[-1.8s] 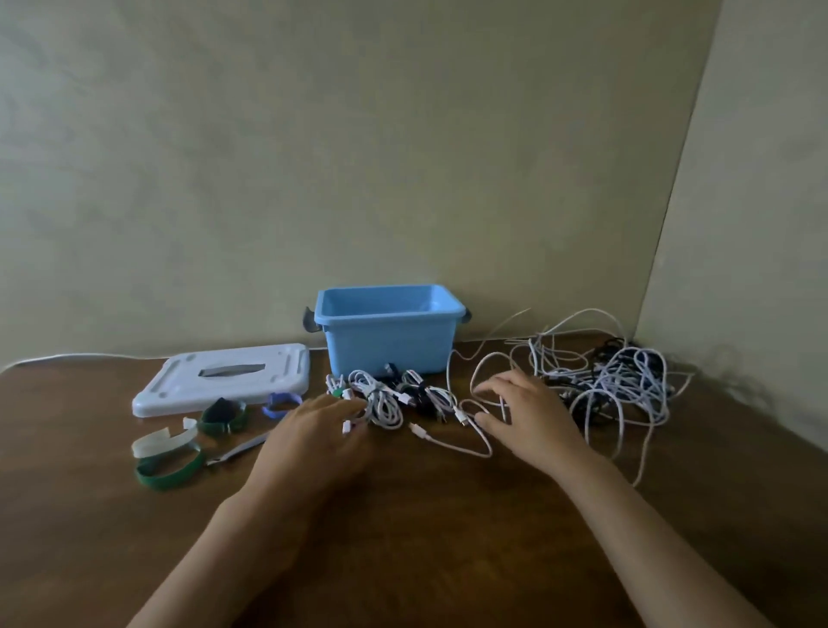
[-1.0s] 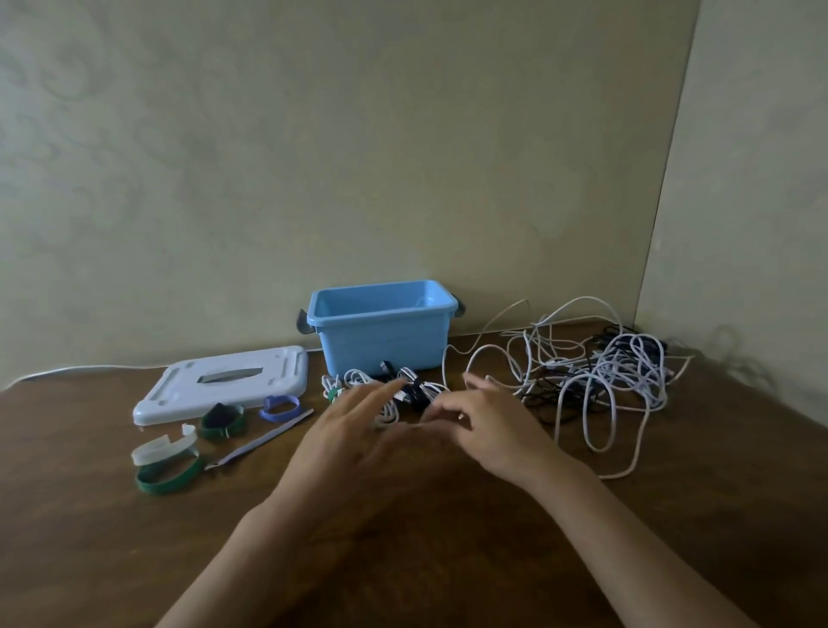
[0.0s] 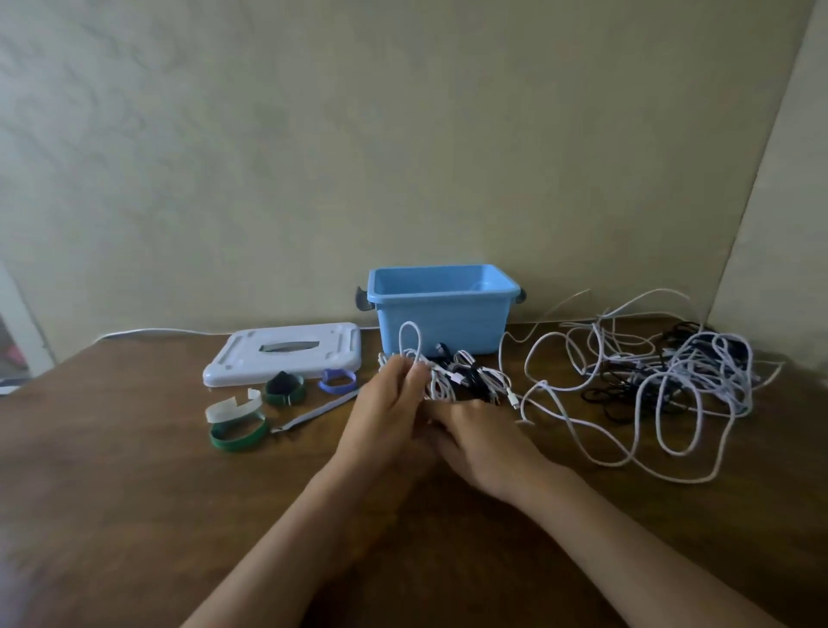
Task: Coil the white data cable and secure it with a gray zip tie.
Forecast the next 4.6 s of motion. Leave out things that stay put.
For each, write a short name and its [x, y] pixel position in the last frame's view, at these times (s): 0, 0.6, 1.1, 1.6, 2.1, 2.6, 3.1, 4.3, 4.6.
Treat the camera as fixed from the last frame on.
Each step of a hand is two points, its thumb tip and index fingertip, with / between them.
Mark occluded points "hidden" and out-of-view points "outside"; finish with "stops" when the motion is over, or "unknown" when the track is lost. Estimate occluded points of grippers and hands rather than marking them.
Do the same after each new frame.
white data cable: [414, 352] [437, 424] [480, 403] [449, 364] [437, 371] [425, 357] [418, 346] [472, 393] [410, 361]
left hand: [424, 363]/[424, 389] [428, 360]/[419, 385] [463, 397]/[465, 441] [438, 377]/[434, 416] [454, 374]/[463, 406] [431, 369]/[432, 392] [422, 353]/[430, 390] [460, 394]/[461, 437] [407, 361]/[410, 402]
right hand: [417, 421]/[405, 419] [455, 411]/[469, 428] [479, 373]/[501, 400] [487, 360]/[481, 389] [434, 411]/[426, 403] [439, 401]/[445, 385] [418, 437]/[409, 441] [473, 371]/[472, 396] [469, 398]/[474, 431]

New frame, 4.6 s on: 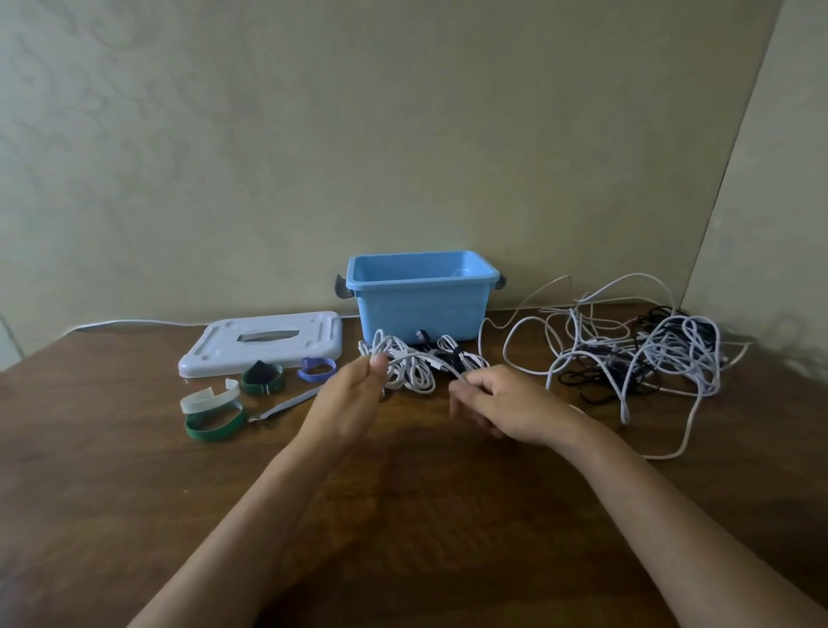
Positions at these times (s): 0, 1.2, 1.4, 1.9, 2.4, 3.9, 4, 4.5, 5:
white data cable: [388, 346] [385, 331] [404, 336] [454, 382] [391, 347] [393, 331] [407, 341] [443, 370] [407, 345]
left hand: [384, 346]/[389, 387] [388, 335]/[408, 371] [405, 337]/[413, 384] [451, 376]/[441, 425] [392, 342]/[395, 387] [393, 331]/[414, 366] [403, 335]/[420, 376] [442, 377]/[427, 412] [411, 348]/[403, 384]
right hand: [446, 381]/[452, 414] [394, 437]/[408, 459] [406, 433]/[427, 442] [456, 356]/[461, 397] [455, 370]/[457, 401] [397, 417]/[431, 451] [407, 420]/[442, 446] [457, 354]/[477, 377] [454, 368]/[465, 372]

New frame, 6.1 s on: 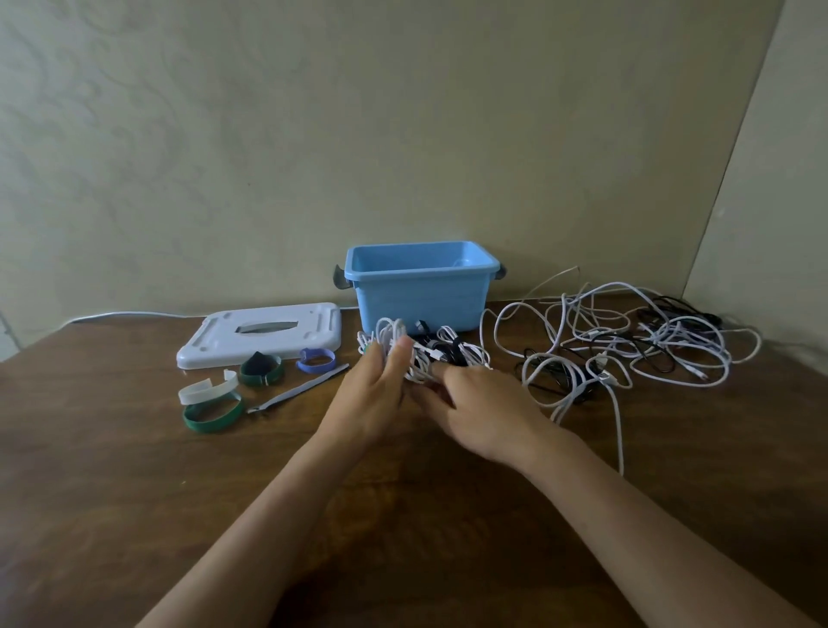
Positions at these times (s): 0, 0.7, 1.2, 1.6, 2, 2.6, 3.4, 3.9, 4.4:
white data cable: [391, 335] [397, 335] [416, 335] [434, 350] [391, 333] [408, 345] [386, 321] [413, 331] [434, 354]
left hand: [407, 333]/[410, 367] [390, 318]/[413, 348] [419, 349]/[406, 370] [445, 368]/[433, 396] [405, 334]/[406, 369] [433, 343]/[429, 376] [391, 321]/[414, 344] [424, 342]/[412, 368] [447, 365]/[434, 387]
right hand: [412, 382]/[424, 390] [409, 394]/[442, 426] [458, 324]/[455, 360] [465, 317]/[450, 346] [454, 329]/[447, 363] [413, 361]/[403, 384] [392, 398]/[405, 429] [459, 329]/[464, 368] [451, 328]/[447, 358]

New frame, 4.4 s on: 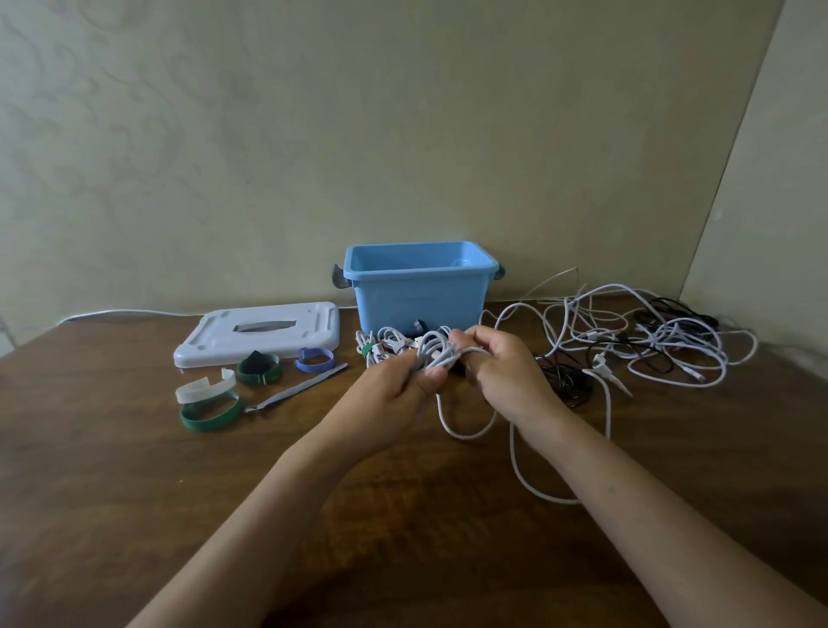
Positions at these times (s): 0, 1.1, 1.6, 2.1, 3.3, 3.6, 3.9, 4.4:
white data cable: [433, 354] [363, 318] [389, 327] [392, 332] [413, 353] [427, 355] [424, 362] [413, 388]
left hand: [446, 365]/[432, 387] [384, 317]/[386, 343] [395, 312]/[414, 330] [408, 327]/[402, 356] [418, 360]/[414, 377] [417, 367]/[415, 388] [430, 378]/[419, 386] [413, 392]/[410, 392]
right hand: [450, 328]/[446, 358] [395, 391]/[397, 421] [377, 417]/[384, 448] [433, 353]/[445, 382] [434, 334]/[431, 349] [408, 369]/[419, 337] [408, 364]/[412, 343] [409, 364]/[431, 389]

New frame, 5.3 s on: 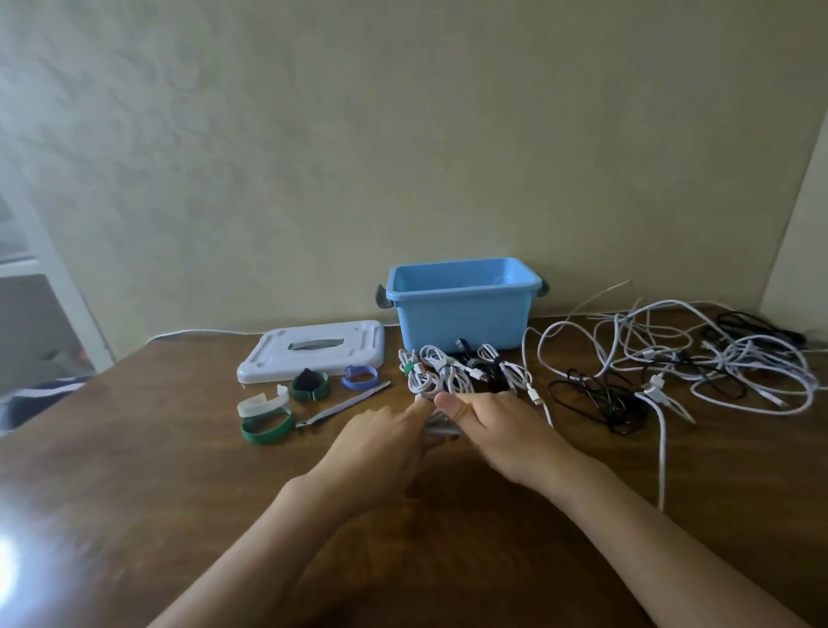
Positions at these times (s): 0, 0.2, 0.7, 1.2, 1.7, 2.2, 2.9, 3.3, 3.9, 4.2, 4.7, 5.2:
white data cable: [440, 422] [408, 400] [274, 349] [265, 348] [312, 355] [405, 389] [412, 407] [419, 403] [415, 393] [397, 377] [430, 393] [443, 445]
gray zip tie: [344, 404] [344, 404] [344, 404] [329, 430] [389, 383] [441, 392] [426, 397] [422, 399] [404, 391] [402, 385] [414, 395] [426, 419]
left hand: [431, 433]/[433, 414] [411, 411]/[400, 413] [280, 352]/[280, 377] [269, 351]/[278, 371] [322, 354]/[319, 381] [423, 391]/[414, 419] [431, 415]/[423, 429] [447, 412]/[434, 431] [409, 379]/[413, 420] [381, 361]/[399, 400] [413, 381]/[421, 399] [437, 418]/[432, 444]
right hand: [440, 390]/[441, 426] [423, 396]/[421, 386] [342, 410]/[324, 387] [334, 420]/[327, 422] [361, 359]/[353, 359] [431, 362]/[405, 371] [412, 393]/[422, 386] [413, 396]/[449, 391] [409, 408]/[428, 388] [418, 409]/[435, 394] [451, 404]/[435, 405] [453, 390]/[432, 419]

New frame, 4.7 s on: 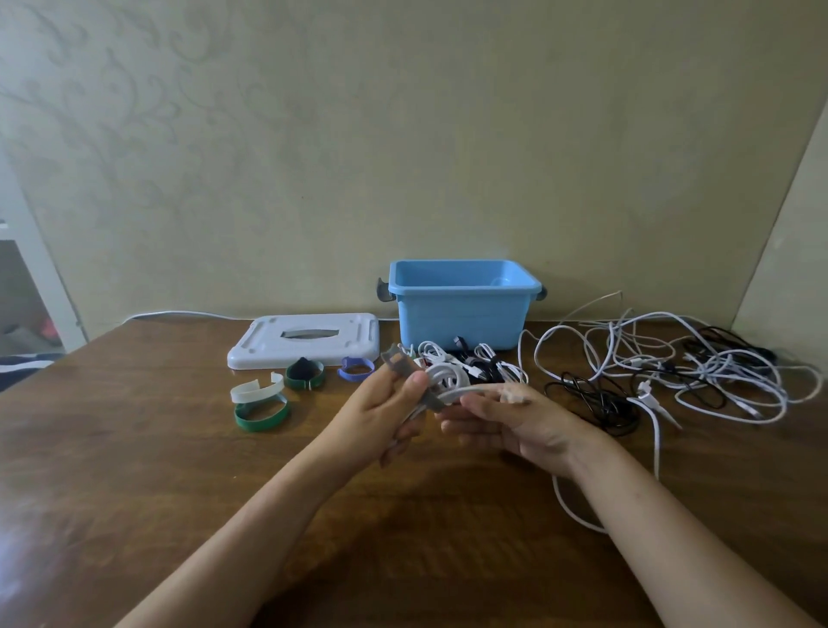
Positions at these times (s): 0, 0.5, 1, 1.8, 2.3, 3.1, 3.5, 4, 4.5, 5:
white data cable: [442, 387] [452, 439] [445, 440] [444, 444] [439, 447] [443, 450] [445, 448] [442, 451] [450, 452] [463, 447]
gray zip tie: [422, 388] [433, 413] [429, 416] [430, 414] [430, 427] [433, 427] [434, 434] [432, 436] [436, 441] [447, 438]
left hand: [427, 374]/[433, 392] [448, 411]/[440, 438] [438, 404]/[428, 432] [439, 424]/[441, 419] [430, 418]/[421, 432] [439, 417]/[425, 403] [439, 411]/[439, 401] [429, 412]/[430, 413] [437, 414]/[435, 415] [447, 409]/[438, 412]
right hand: [460, 399]/[442, 400] [464, 385]/[440, 414] [443, 419]/[435, 404] [436, 415]/[440, 394] [435, 417]/[432, 411] [434, 419]/[432, 386] [435, 419]/[435, 400] [435, 425]/[432, 407] [436, 407]/[432, 394] [436, 410]/[437, 399]

